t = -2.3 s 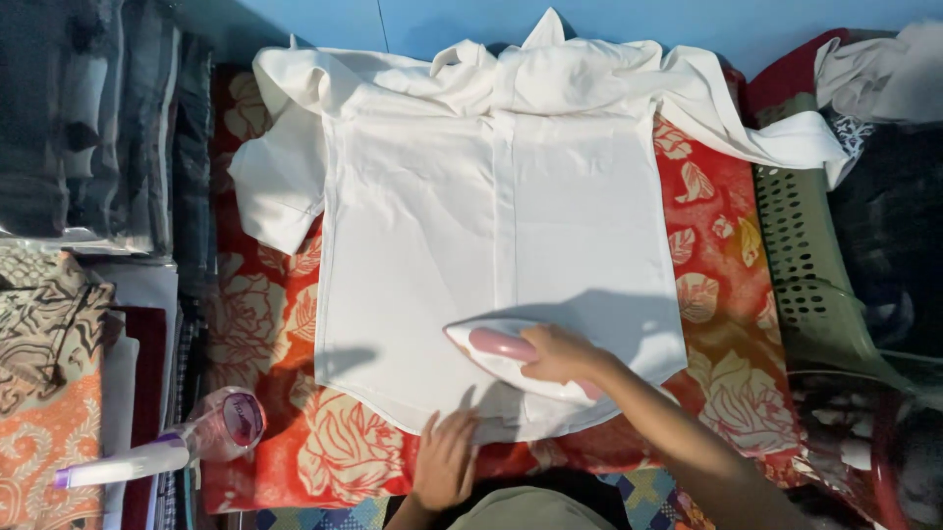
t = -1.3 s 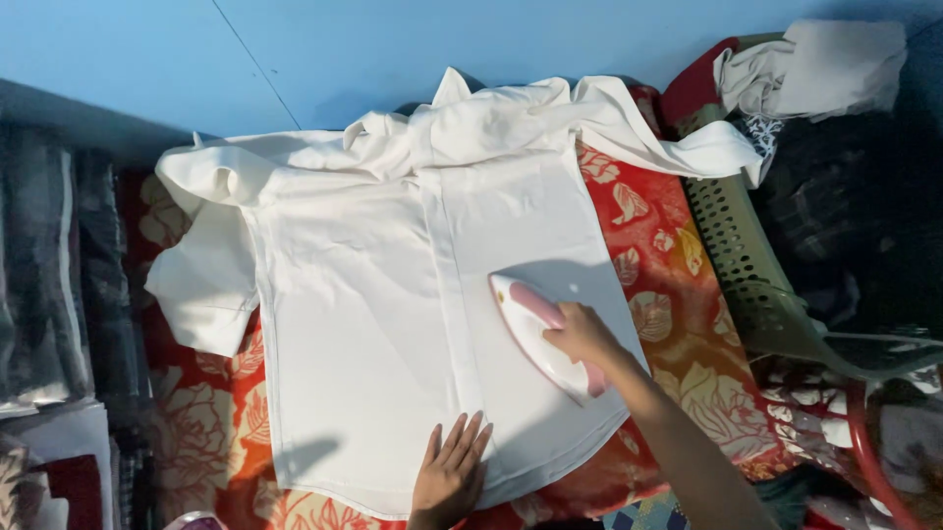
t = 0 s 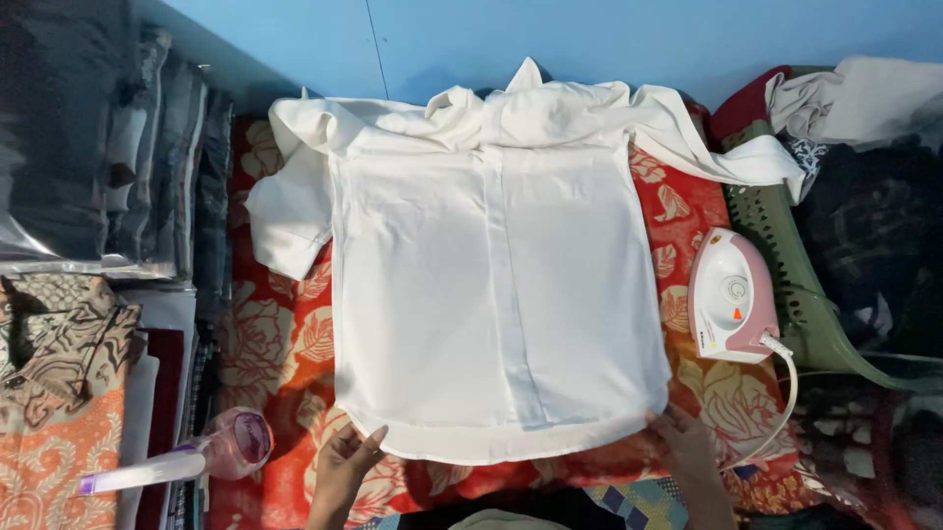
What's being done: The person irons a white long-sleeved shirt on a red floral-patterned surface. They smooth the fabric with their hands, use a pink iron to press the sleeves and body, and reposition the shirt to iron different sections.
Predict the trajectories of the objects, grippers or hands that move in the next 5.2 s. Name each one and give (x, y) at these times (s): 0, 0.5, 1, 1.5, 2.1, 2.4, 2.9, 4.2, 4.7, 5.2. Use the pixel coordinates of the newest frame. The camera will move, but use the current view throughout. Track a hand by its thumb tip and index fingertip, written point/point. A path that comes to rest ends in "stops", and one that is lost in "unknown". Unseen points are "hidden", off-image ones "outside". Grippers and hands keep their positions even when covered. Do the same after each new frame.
white long-sleeved shirt: (498, 262) (494, 279) (495, 304) (494, 301) (490, 279) (490, 265) (488, 256) (486, 249) (491, 267) (491, 267)
left hand: (380, 436)/(383, 426) (352, 480)/(351, 479) (351, 522)/(349, 524) (338, 459)/(317, 452) (380, 146)/(376, 134) (373, 132)/(361, 120) (353, 113)/(349, 112) (519, 82)/(510, 62) (555, 285)/(553, 245) (571, 461)/(595, 434)
right hand: (646, 415)/(644, 403) (662, 453)/(653, 444) (668, 491)/(668, 484) (669, 442)/(679, 439) (586, 120)/(593, 104) (609, 83)/(624, 63) (450, 92)/(455, 99) (619, 121)/(629, 99) (593, 290)/(596, 263) (637, 430)/(667, 402)

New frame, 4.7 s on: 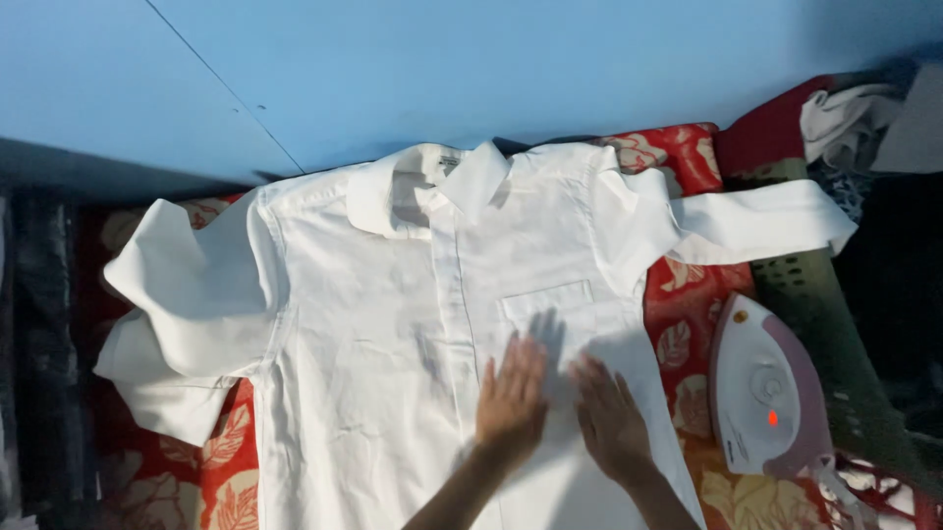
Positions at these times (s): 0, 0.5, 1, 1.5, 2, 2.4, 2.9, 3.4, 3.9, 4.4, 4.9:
white long-sleeved shirt: (460, 346) (460, 346) (460, 346) (476, 370) (484, 369) (481, 368) stops
pink and white iron: (766, 390) (766, 390) (766, 390) (766, 390) (766, 390) (762, 379) (549, 478) (631, 486) (657, 427) (647, 382) (655, 373)
left hand: (543, 399)/(536, 352) outside outside (286, 371)/(288, 387) (271, 372)/(253, 381) (264, 396)/(256, 393) (274, 434)/(241, 426) outside/(519, 505) outside outside outside
right hand: (589, 398)/(591, 360) outside/(685, 516) outside/(646, 516) outside unknown

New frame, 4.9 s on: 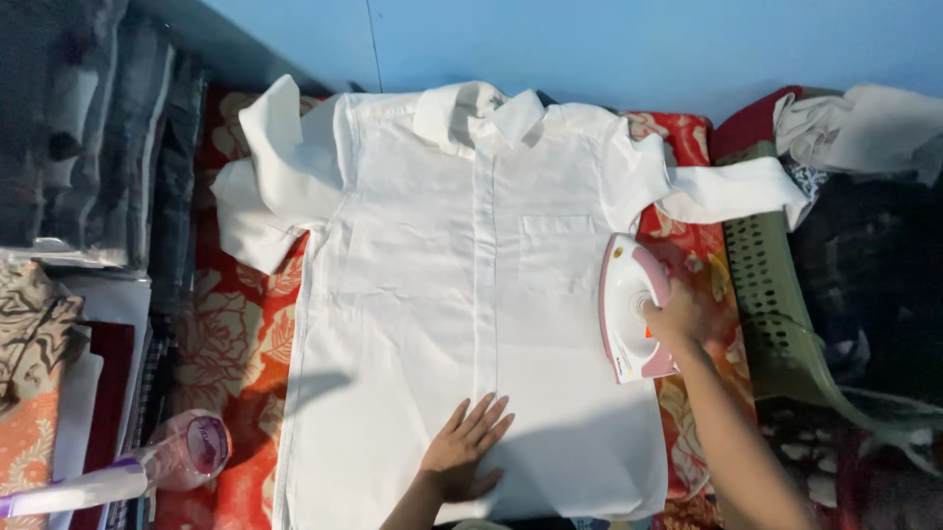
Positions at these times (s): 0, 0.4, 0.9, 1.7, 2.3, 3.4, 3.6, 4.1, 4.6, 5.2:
pink and white iron: (638, 309) (555, 276) (542, 282) (511, 278) (529, 318) (519, 263) (530, 242) (583, 274) (609, 289) (587, 257)
left hand: (503, 466)/(511, 410) (499, 473)/(507, 416) (497, 468)/(505, 410) (495, 469)/(504, 413) (494, 471)/(505, 414) (496, 458)/(485, 396) stops
right hand: (647, 305)/(666, 281) (573, 273)/(575, 245) (561, 277)/(561, 246) (532, 273)/(523, 247) (553, 311)/(546, 287) (520, 243)/(537, 236) (529, 231)/(544, 224) (588, 265)/(605, 261) (615, 282)/(633, 277) (594, 249)/(607, 244)

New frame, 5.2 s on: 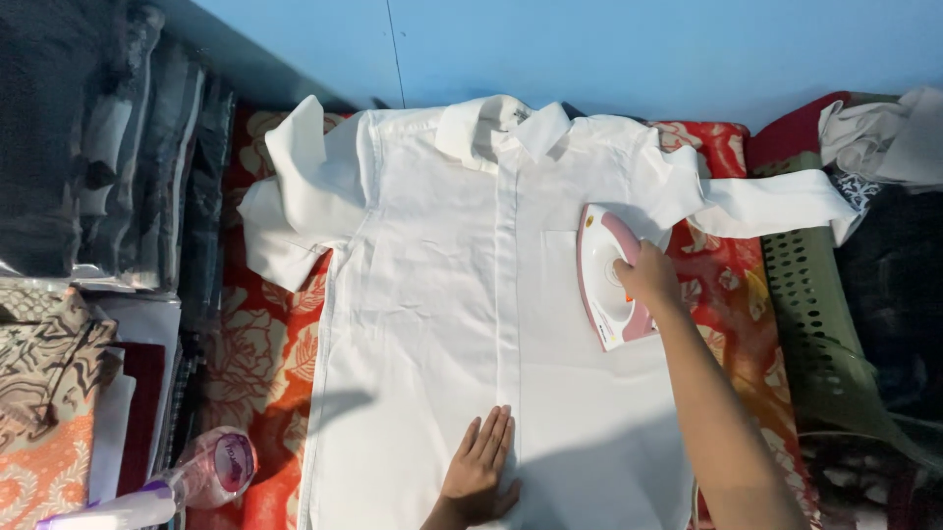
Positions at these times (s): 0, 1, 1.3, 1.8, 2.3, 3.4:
pink and white iron: (614, 277) (637, 319) (650, 331) (644, 319) (398, 331) (381, 320)
left hand: (522, 480)/(511, 422) (522, 481)/(510, 422) (522, 476)/(511, 419) (507, 470)/(485, 413) (364, 461)/(326, 417) (367, 458)/(331, 416)
right hand: (622, 268)/(634, 263) (640, 311)/(652, 304) (658, 320)/(679, 316) (652, 298)/(673, 292) (404, 323)/(403, 298) (385, 317)/(384, 293)

